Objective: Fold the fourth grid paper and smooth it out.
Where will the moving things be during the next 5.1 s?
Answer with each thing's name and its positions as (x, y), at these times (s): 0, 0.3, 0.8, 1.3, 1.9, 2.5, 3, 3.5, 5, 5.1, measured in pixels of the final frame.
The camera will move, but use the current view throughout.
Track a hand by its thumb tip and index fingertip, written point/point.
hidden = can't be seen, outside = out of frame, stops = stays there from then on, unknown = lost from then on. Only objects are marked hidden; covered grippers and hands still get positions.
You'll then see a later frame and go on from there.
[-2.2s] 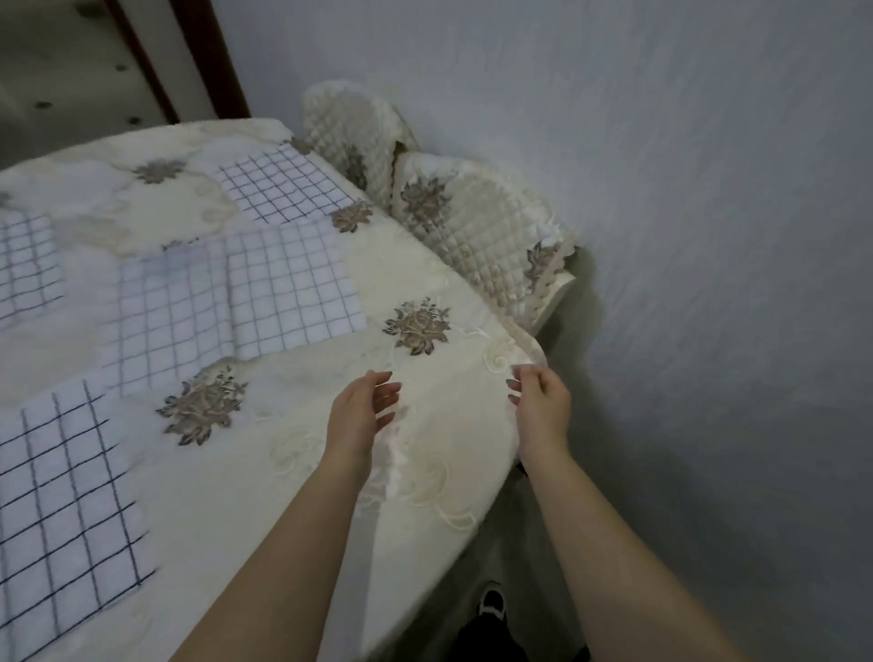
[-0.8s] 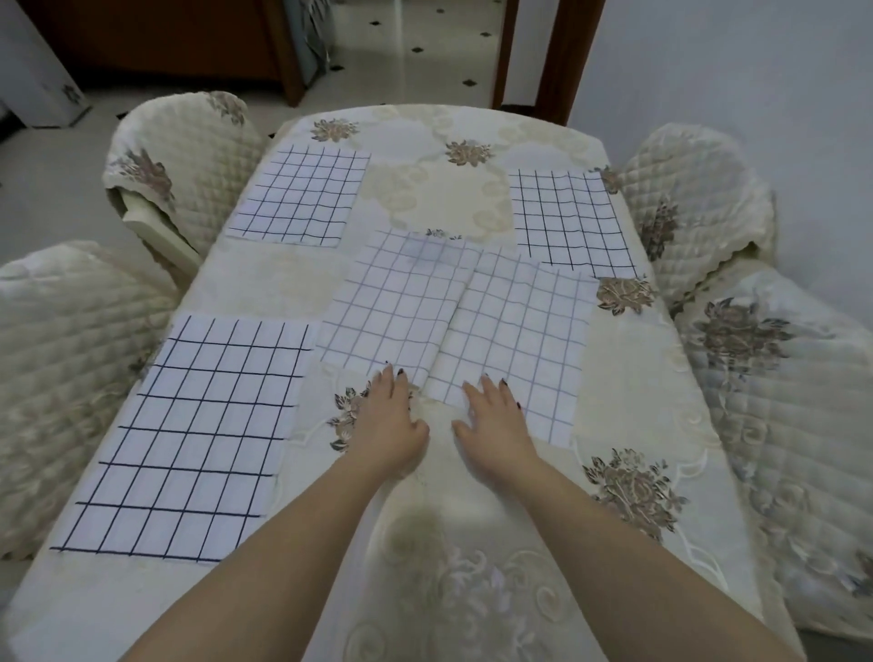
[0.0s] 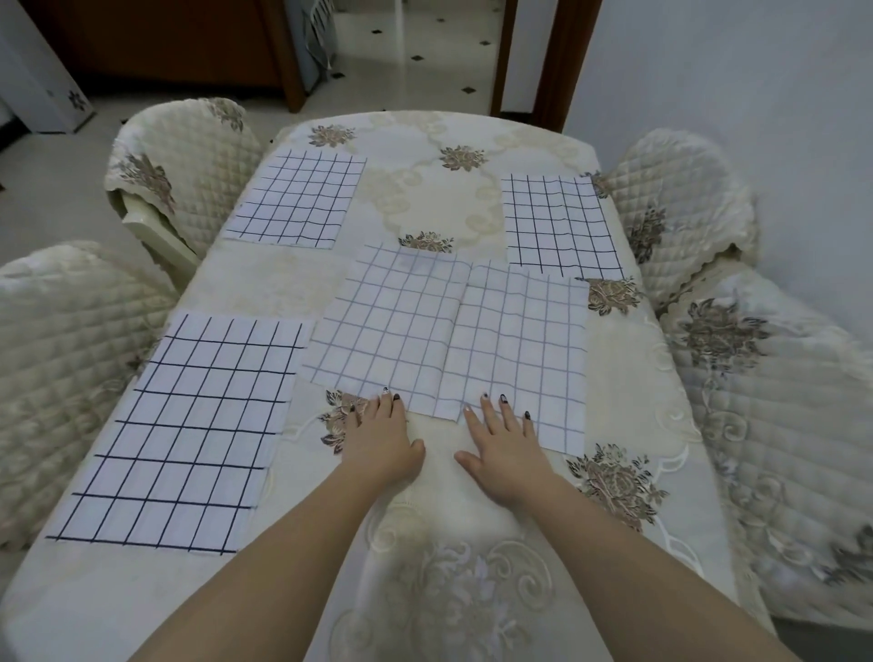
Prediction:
white grid paper: (452, 341) (469, 362) (479, 410) (485, 443) (480, 452) (480, 452) (480, 452) (480, 449) (520, 464) (531, 472)
left hand: (418, 434)/(396, 391) (434, 470)/(412, 421) (437, 554)/(427, 496) (443, 598)/(430, 565) (450, 528)/(438, 502) (394, 384)/(388, 395) (378, 356)/(341, 326) (363, 339)/(352, 345) (496, 328)/(510, 340) (507, 332)/(519, 352)
right hand: (457, 446)/(468, 401) (486, 483)/(490, 432) (520, 566)/(517, 500) (552, 640)/(529, 542) (547, 551)/(545, 501) (608, 412)/(602, 417) (601, 364)/(628, 356) (608, 349)/(609, 362) (529, 336)/(531, 344) (525, 345)/(524, 354)

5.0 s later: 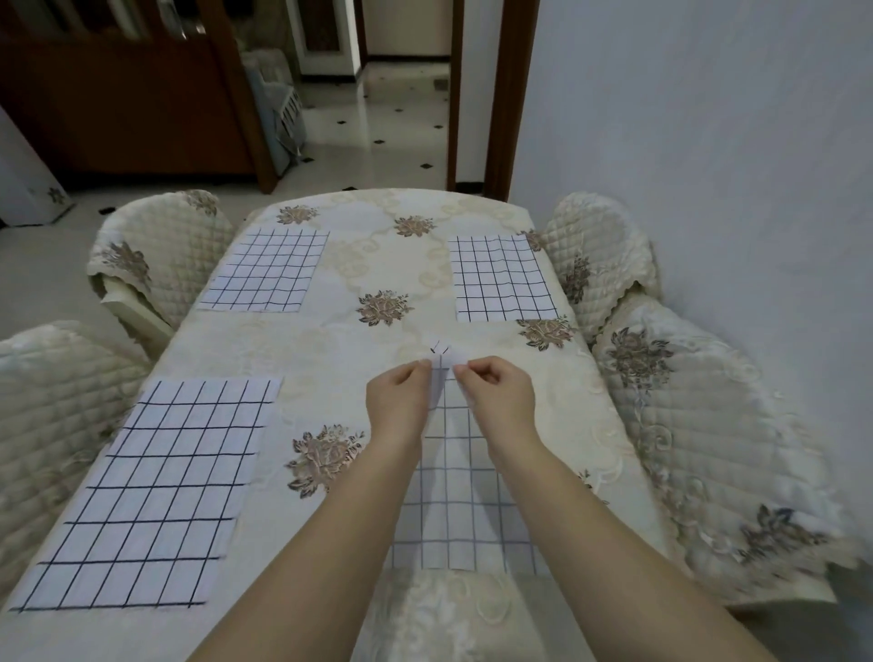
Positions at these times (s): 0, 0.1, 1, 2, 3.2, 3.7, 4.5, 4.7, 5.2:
white grid paper: (450, 471) (458, 476) (466, 493) (545, 460) (424, 302) (367, 343) (415, 304) (417, 291) (399, 289)
left hand: (428, 361)/(437, 369) (436, 364)/(445, 378) (441, 361)/(459, 352) (453, 318)/(468, 314) (391, 199)/(393, 196) (414, 216)/(421, 216) (371, 190)/(377, 187) (358, 192)/(363, 188) (370, 201)/(374, 199)
right hand: (457, 366)/(458, 373) (453, 373)/(452, 380) (492, 355)/(486, 363) (598, 320)/(588, 323) (554, 250)/(552, 249) (437, 233)/(444, 182) (489, 258)/(493, 256) (525, 269)/(527, 269) (507, 249)/(508, 243)

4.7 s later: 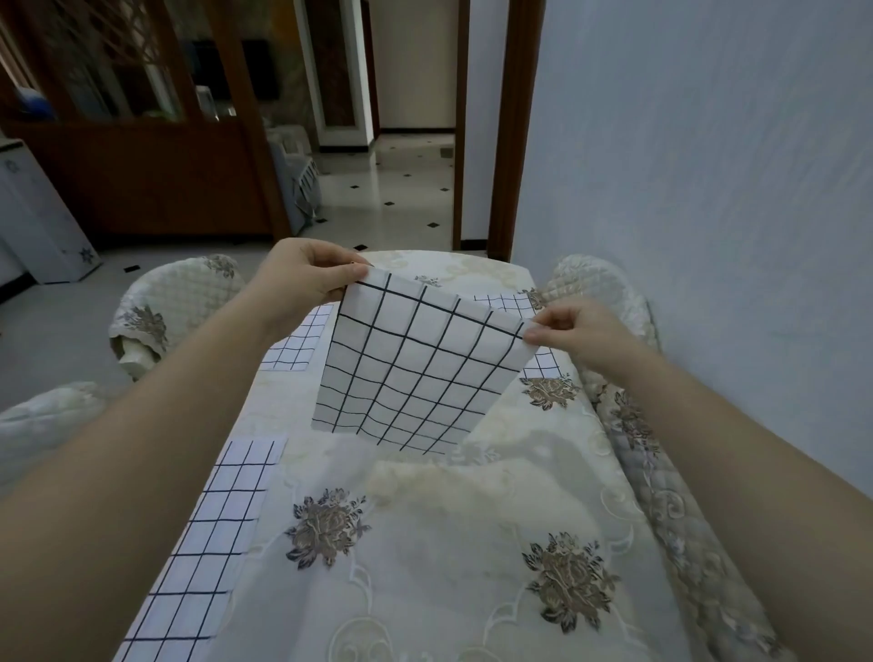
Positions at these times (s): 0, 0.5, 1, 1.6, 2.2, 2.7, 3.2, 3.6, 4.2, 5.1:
white grid paper: (416, 366) (398, 371) (405, 382) (411, 364) (483, 301) (532, 360) (539, 465) (541, 511) (544, 540) (542, 537)
left hand: (364, 271)/(369, 267) (375, 276)/(379, 274) (397, 281)/(400, 277) (361, 261)/(366, 257) (411, 219)/(411, 217) (463, 346)/(465, 342) (487, 506)/(489, 500) (497, 599)/(503, 598) (496, 637)/(494, 644) (511, 660)/(490, 555)
right hand: (521, 337)/(523, 337) (505, 318)/(505, 312) (400, 298)/(406, 295) (501, 311)/(506, 312) (571, 223)/(574, 224) (635, 351)/(632, 348) (651, 519)/(647, 511) (664, 611)/(647, 599) outside/(648, 638) (581, 619)/(594, 557)

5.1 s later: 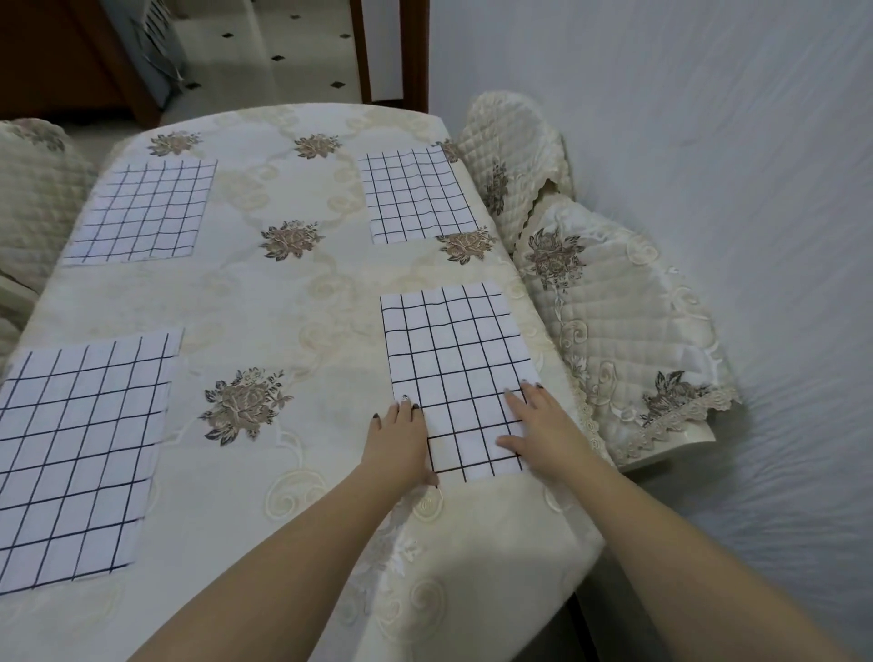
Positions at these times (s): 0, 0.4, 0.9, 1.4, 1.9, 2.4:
white grid paper: (457, 378) (457, 378) (457, 378) (457, 378) (466, 376) (478, 373)
left hand: (438, 475)/(414, 400) (423, 387)/(402, 361) (415, 367)/(392, 311) (416, 365)/(392, 304) (379, 382)/(380, 376) (403, 392)/(405, 381)
right hand: (496, 433)/(508, 383) (479, 369)/(484, 340) (415, 350)/(416, 303) (471, 346)/(480, 290) (530, 367)/(545, 362) (538, 361)/(546, 366)

